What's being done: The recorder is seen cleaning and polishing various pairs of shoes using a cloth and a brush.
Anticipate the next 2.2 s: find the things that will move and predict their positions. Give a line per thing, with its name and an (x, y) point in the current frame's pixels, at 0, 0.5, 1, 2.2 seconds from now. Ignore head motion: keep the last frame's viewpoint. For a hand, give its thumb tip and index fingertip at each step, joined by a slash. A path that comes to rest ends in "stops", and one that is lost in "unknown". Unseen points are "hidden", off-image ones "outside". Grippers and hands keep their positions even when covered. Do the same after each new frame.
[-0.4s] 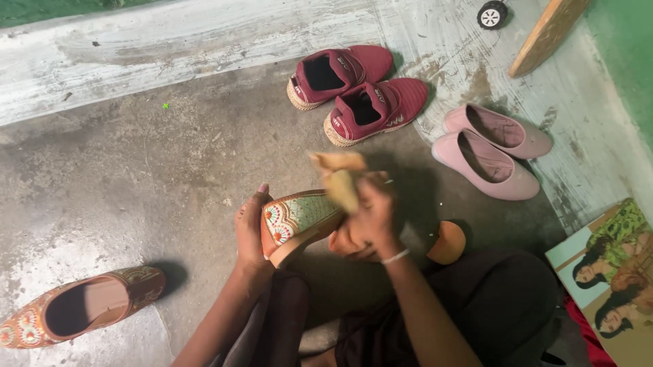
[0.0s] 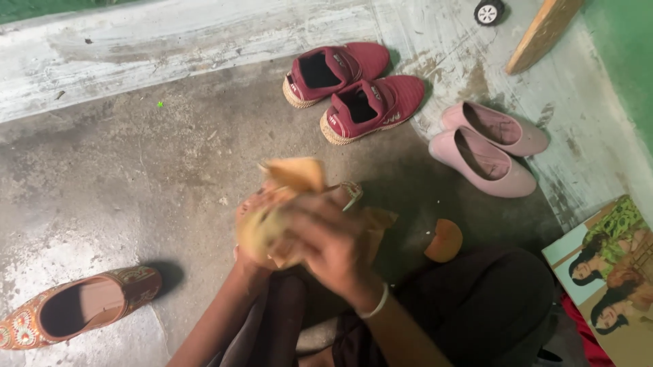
orange-yellow cloth: (283, 209) (351, 216) (347, 211) (349, 211)
left hand: (271, 205)/(268, 196) (266, 190)/(271, 212) (260, 187)/(269, 205) (256, 189)/(269, 201)
right hand: (297, 226)/(300, 208) (354, 189)/(357, 179) (354, 175)/(351, 168) (355, 178)/(354, 163)

